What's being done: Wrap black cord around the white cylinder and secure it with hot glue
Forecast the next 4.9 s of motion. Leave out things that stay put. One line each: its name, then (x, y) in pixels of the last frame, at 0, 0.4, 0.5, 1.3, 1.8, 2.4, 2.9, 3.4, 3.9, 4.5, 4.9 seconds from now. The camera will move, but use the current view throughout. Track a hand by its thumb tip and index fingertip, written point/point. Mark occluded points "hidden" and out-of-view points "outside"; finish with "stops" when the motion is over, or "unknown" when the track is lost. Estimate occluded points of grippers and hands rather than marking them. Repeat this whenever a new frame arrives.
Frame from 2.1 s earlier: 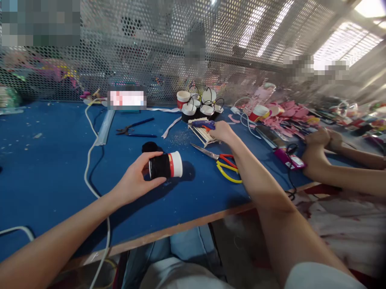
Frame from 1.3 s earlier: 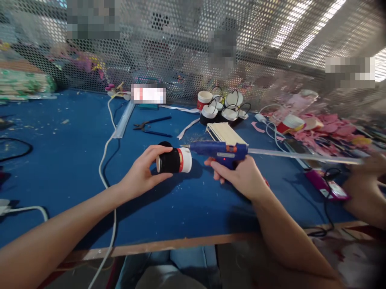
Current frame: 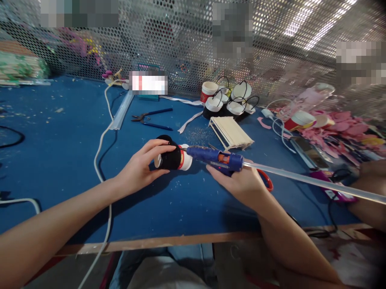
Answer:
blue hot glue gun: (218, 158) (218, 157) (220, 159) (217, 166) (218, 167) (219, 167) (222, 164) (223, 160) (224, 160) (220, 167) (223, 162)
left hand: (169, 168)/(176, 149) (168, 167)/(177, 151) (169, 167)/(176, 150) (170, 167)/(170, 142) (170, 165)/(168, 142) (171, 166)/(168, 142) (170, 168)/(171, 144) (170, 169)/(175, 149) (169, 168)/(176, 149) (170, 165)/(167, 141) (170, 168)/(169, 143)
right hand: (211, 166)/(213, 168) (212, 165)/(211, 166) (213, 165)/(212, 167) (211, 171)/(211, 175) (212, 173)/(211, 176) (213, 172)/(212, 177) (215, 168)/(215, 170) (215, 166)/(214, 168) (215, 168)/(219, 172) (215, 172)/(213, 178) (213, 170)/(215, 171)

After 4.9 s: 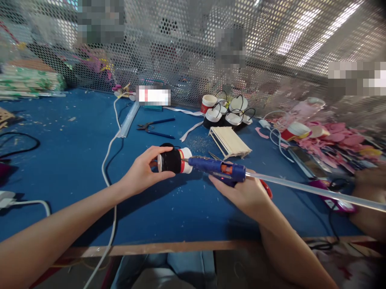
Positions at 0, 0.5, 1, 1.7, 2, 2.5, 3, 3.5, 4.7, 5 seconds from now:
paper cup wrapped in black cord: (175, 161) (178, 167) (179, 169) (187, 192) (186, 184) (187, 191) (189, 187) stops
blue hot glue gun: (221, 169) (218, 153) (242, 133) (237, 140) stops
left hand: (173, 174)/(172, 150) (173, 179)/(180, 157) (175, 182)/(178, 156) (178, 205)/(191, 180) (179, 198)/(186, 166) (179, 203)/(187, 174) (181, 201)/(190, 174) (180, 194)/(188, 170) (180, 194)/(188, 170) (179, 196)/(187, 174)
right hand: (212, 176)/(215, 177) (212, 166)/(213, 166) (232, 133)/(236, 141) (181, 173)/(178, 174) (201, 155)/(200, 160) (197, 154)/(202, 162) (191, 159)/(197, 168) (192, 161)/(196, 168) (192, 163)/(195, 169) (190, 164)/(193, 170)

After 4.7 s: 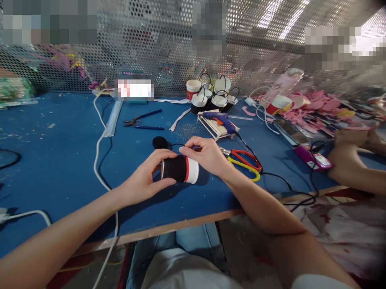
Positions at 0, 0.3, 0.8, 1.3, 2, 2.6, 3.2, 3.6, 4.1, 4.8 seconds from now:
paper cup wrapped in black cord: (180, 169) (180, 169) (180, 170) (181, 176) (184, 184) (182, 188) (179, 175) (174, 163) (170, 156) (165, 148)
blue hot glue gun: (221, 120) (221, 120) (221, 120) (221, 120) (221, 120) (221, 120) (221, 120) (221, 120) (223, 108) (208, 142)
ball of black cord: (160, 143) (160, 143) (160, 143) (160, 143) (153, 120) hidden hidden (182, 98) stops
left hand: (174, 179)/(178, 156) (174, 181)/(178, 160) (174, 181)/(181, 161) (175, 188)/(183, 164) (178, 197)/(187, 170) (177, 205)/(187, 172) (175, 189)/(180, 162) (172, 175)/(172, 152) (168, 168)/(168, 145) (160, 161)/(163, 140)
right hand: (181, 149)/(185, 154) (180, 150)/(184, 155) (179, 150)/(182, 155) (164, 148)/(168, 152) (174, 106)/(177, 102) (136, 125)/(138, 114) unknown

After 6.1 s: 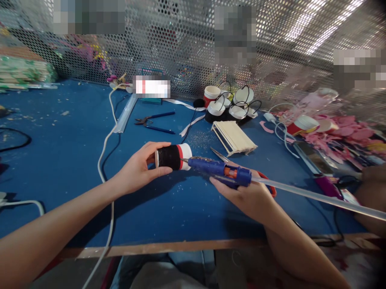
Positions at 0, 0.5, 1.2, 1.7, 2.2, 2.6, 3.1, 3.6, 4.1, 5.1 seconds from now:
left hand: (171, 170)/(171, 146) (170, 172)/(179, 154) (172, 173)/(175, 148) (173, 166)/(170, 147) (172, 174)/(176, 150) (173, 174)/(177, 150) (173, 166)/(171, 149) (173, 173)/(174, 147) (171, 174)/(179, 155) (174, 166)/(171, 147)
right hand: (216, 176)/(212, 180) (219, 173)/(216, 173) (217, 175)/(214, 178) (218, 178)/(215, 183) (218, 176)/(215, 178) (219, 174)/(215, 177) (218, 178)/(215, 181) (217, 177)/(214, 180) (218, 173)/(215, 176) (218, 179)/(214, 183)

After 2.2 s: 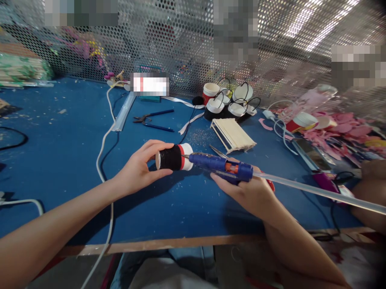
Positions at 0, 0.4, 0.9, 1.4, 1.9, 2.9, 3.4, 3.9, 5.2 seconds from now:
blue hot glue gun: (226, 166) (226, 165) (224, 170) (224, 168) (224, 163) (223, 169) (224, 168) (223, 161) (242, 131)
left hand: (171, 171)/(175, 147) (172, 172)/(176, 148) (172, 163)/(170, 147) (172, 170)/(173, 145) (171, 172)/(178, 152) (173, 163)/(169, 145) (173, 168)/(171, 145) (172, 175)/(180, 153) (170, 174)/(179, 153)
right hand: (216, 173)/(214, 175) (217, 171)/(214, 174) (217, 175)/(214, 178) (216, 174)/(213, 177) (217, 170)/(214, 173) (217, 176)/(213, 180) (217, 174)/(212, 177) (215, 168)/(213, 171) (207, 128)/(202, 137)

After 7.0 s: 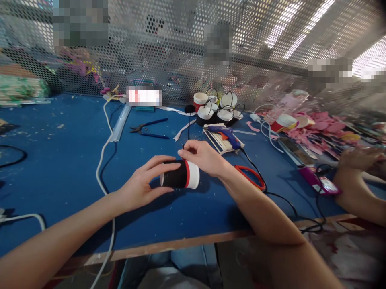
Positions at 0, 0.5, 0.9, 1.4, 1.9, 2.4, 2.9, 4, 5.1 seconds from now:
paper cup wrapped in black cord: (180, 174) (180, 174) (180, 174) (176, 170) (176, 175) (181, 187) (177, 179) (171, 164) (169, 163)
blue hot glue gun: (226, 134) (226, 134) (226, 134) (226, 134) (226, 134) (226, 134) (221, 129) (212, 155) (209, 167)
left hand: (171, 187)/(179, 166) (171, 187)/(180, 168) (172, 186)/(180, 166) (171, 180)/(171, 152) (174, 188)/(174, 163) (176, 200)/(184, 170) (174, 192)/(177, 165) (166, 174)/(171, 157) (167, 173)/(167, 152)
right hand: (178, 151)/(186, 157) (178, 154)/(184, 158) (178, 150)/(184, 151) (182, 176)/(183, 156) (191, 168)/(177, 161) (183, 148)/(172, 155) (226, 129)/(226, 129) (201, 166)/(206, 171) (204, 173)/(204, 177)

